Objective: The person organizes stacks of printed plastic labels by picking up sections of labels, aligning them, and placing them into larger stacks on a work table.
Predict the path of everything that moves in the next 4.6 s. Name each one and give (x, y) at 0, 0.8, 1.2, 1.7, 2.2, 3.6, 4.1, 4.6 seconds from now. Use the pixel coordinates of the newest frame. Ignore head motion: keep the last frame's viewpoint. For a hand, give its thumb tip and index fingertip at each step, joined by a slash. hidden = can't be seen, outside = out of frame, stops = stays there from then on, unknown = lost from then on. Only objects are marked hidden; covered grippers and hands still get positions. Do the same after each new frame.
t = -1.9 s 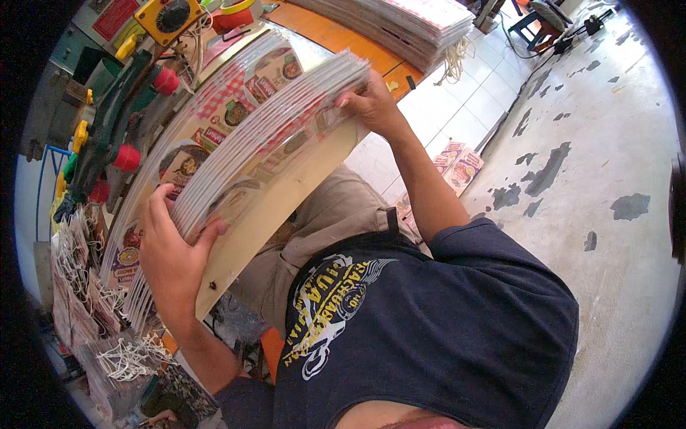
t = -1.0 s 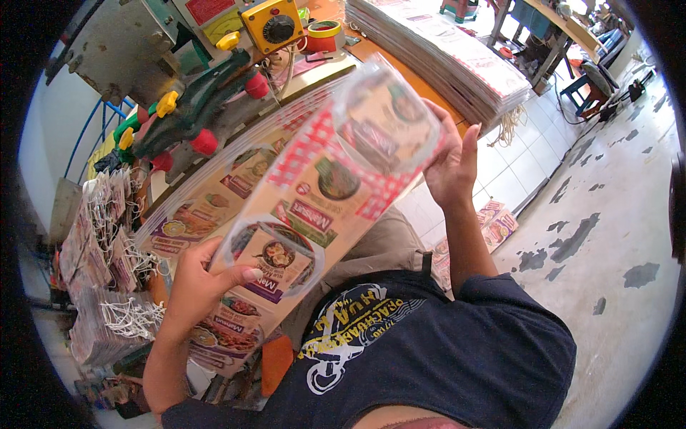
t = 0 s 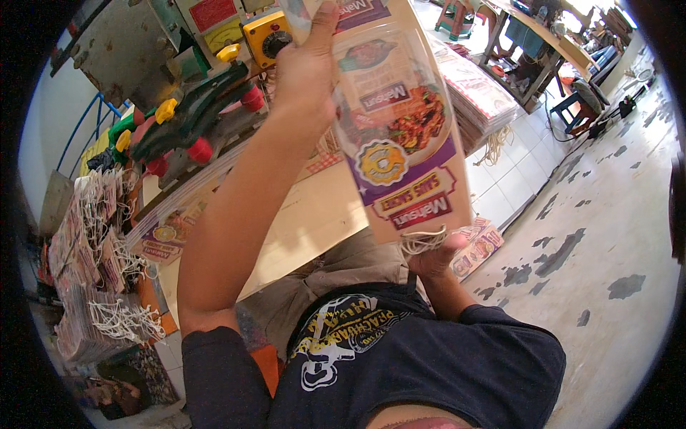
bundle of long printed plastic labels: (375, 54) (464, 44) (460, 21) (444, 22) (445, 26) (446, 44) stops
left hand: (332, 8)/(346, 15) (390, 9)/(401, 35) (380, 219)/(392, 181) (350, 269)/(363, 224) (343, 277)/(357, 233) (314, 295)/(324, 259) (302, 299)/(312, 265) (303, 300)/(314, 268)
right hand: (468, 236)/(429, 180) (547, 111)/(526, 89) (542, 74)/(528, 63) (528, 63)/(519, 59) (529, 66)/(517, 63) (527, 82)/(510, 84) (525, 84)/(509, 85) (520, 90)/(508, 91)

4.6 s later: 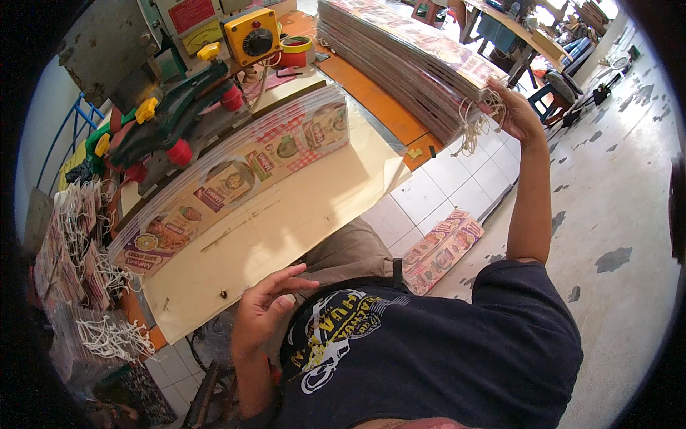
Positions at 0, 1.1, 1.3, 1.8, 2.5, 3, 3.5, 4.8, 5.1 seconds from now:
right hand: (493, 81)/(481, 83) (486, 105)/(482, 93) (486, 104)/(484, 95) (483, 107)/(482, 102) (467, 121)/(476, 101) (466, 121)/(474, 101) (485, 125)/(484, 110) (488, 126)/(475, 117) (480, 123)/(467, 117)

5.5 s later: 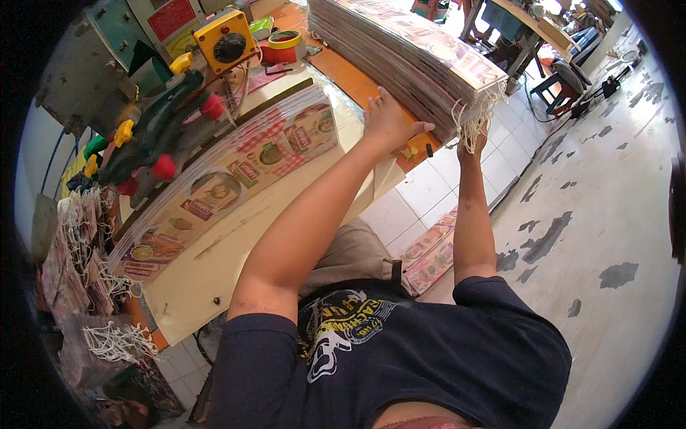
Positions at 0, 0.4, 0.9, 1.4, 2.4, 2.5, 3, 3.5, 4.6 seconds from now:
left hand: (432, 131)/(379, 90) (435, 141)/(384, 83) (430, 140)/(381, 81) (429, 134)/(382, 78) (430, 126)/(383, 76) (430, 125)/(382, 76) (430, 122)/(383, 76) (424, 118)/(386, 79) (406, 104)/(413, 89)
right hand: (481, 113)/(478, 103) (458, 107)/(471, 100) (466, 107)/(471, 101) (468, 109)/(474, 100) (479, 107)/(471, 98) (482, 108)/(470, 99) (474, 109)/(469, 100) (478, 108)/(468, 100) (503, 107)/(500, 85)

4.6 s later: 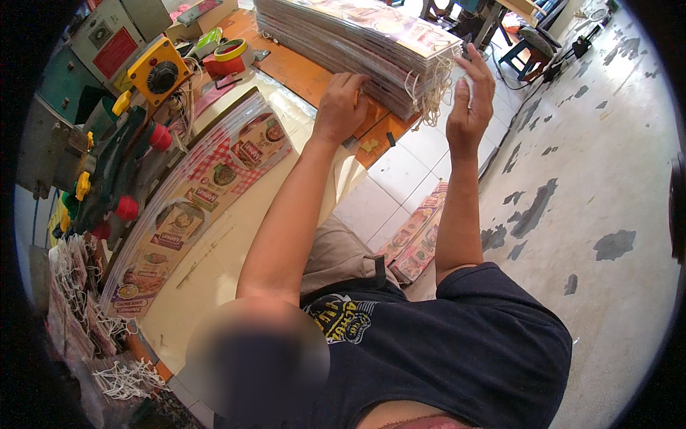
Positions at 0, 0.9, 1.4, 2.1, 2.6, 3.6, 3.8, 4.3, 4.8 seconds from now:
left hand: (361, 94)/(367, 78) (364, 99)/(377, 82) (365, 99)/(376, 82) (329, 203)/(338, 182) (134, 336)/(121, 333) (146, 313)/(132, 312) (146, 315)/(132, 313) (141, 323)/(132, 320) (143, 327)/(137, 323)
right hand: (464, 81)/(458, 59) (443, 120)/(437, 99) (433, 132)/(435, 111) (381, 110)/(376, 90) (295, 129)/(292, 106) (307, 132)/(301, 112) (309, 137)/(303, 117) (305, 144)/(303, 131) (293, 150)/(292, 118)

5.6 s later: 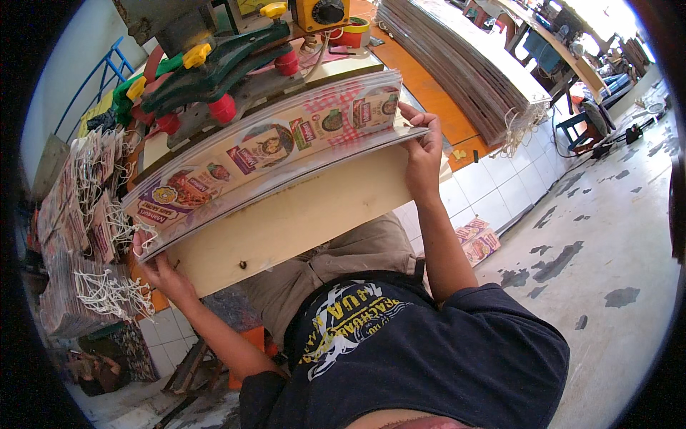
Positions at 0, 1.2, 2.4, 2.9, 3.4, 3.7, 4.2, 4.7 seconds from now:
bundle of long printed plastic labels: (265, 150) (266, 149) (267, 152) (267, 153) (269, 156) (269, 155) (271, 162) (259, 156)
left hand: (154, 247)/(137, 235) (154, 246)/(132, 236) (153, 246)/(133, 235) (153, 245)/(134, 234) (157, 247)/(135, 236) (156, 246)/(135, 235) (154, 245)/(135, 235) (154, 227)/(142, 218)
right hand: (404, 128)/(414, 124) (403, 132)/(402, 103) (405, 131)/(405, 98) (404, 133)/(405, 101) (406, 135)/(408, 100) (403, 137)/(403, 99) (401, 138)/(399, 112) (403, 115)/(400, 92)

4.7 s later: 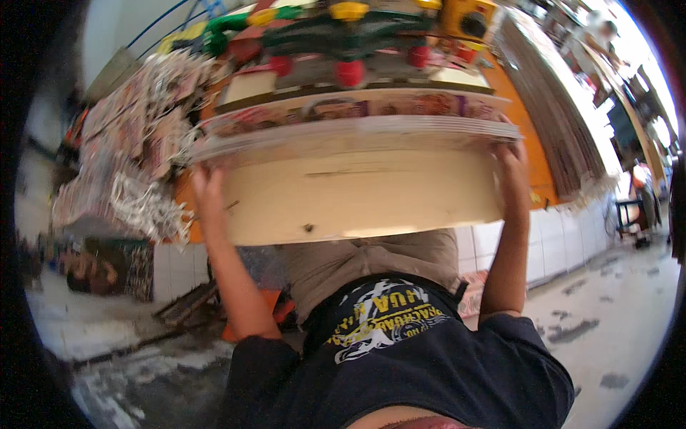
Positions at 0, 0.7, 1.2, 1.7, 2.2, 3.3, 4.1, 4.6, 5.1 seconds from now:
bundle of long printed plastic labels: (352, 131) (351, 126) (359, 124) (357, 124) (359, 124) (356, 124) (357, 125) (369, 124) (351, 107)
single long printed plastic label: hidden (108, 138) (108, 138) (108, 138) (102, 142) (88, 159) (171, 165) (223, 191) (353, 159)
left hand: (224, 159)/(212, 146) (229, 144)/(219, 140) (180, 160)/(189, 157) (131, 128)/(153, 114) (149, 115)/(159, 105) (181, 261)/(169, 241) (145, 316)/(141, 293) (145, 326)/(146, 303) (164, 212)/(176, 199)
right hand: (499, 143)/(501, 121) (494, 136)/(493, 123) (507, 133)/(503, 121) (506, 133)/(501, 124) (503, 133)/(497, 123) (501, 133)/(495, 124) (499, 131)/(495, 123) (506, 131)/(496, 126) (529, 137)/(497, 121)

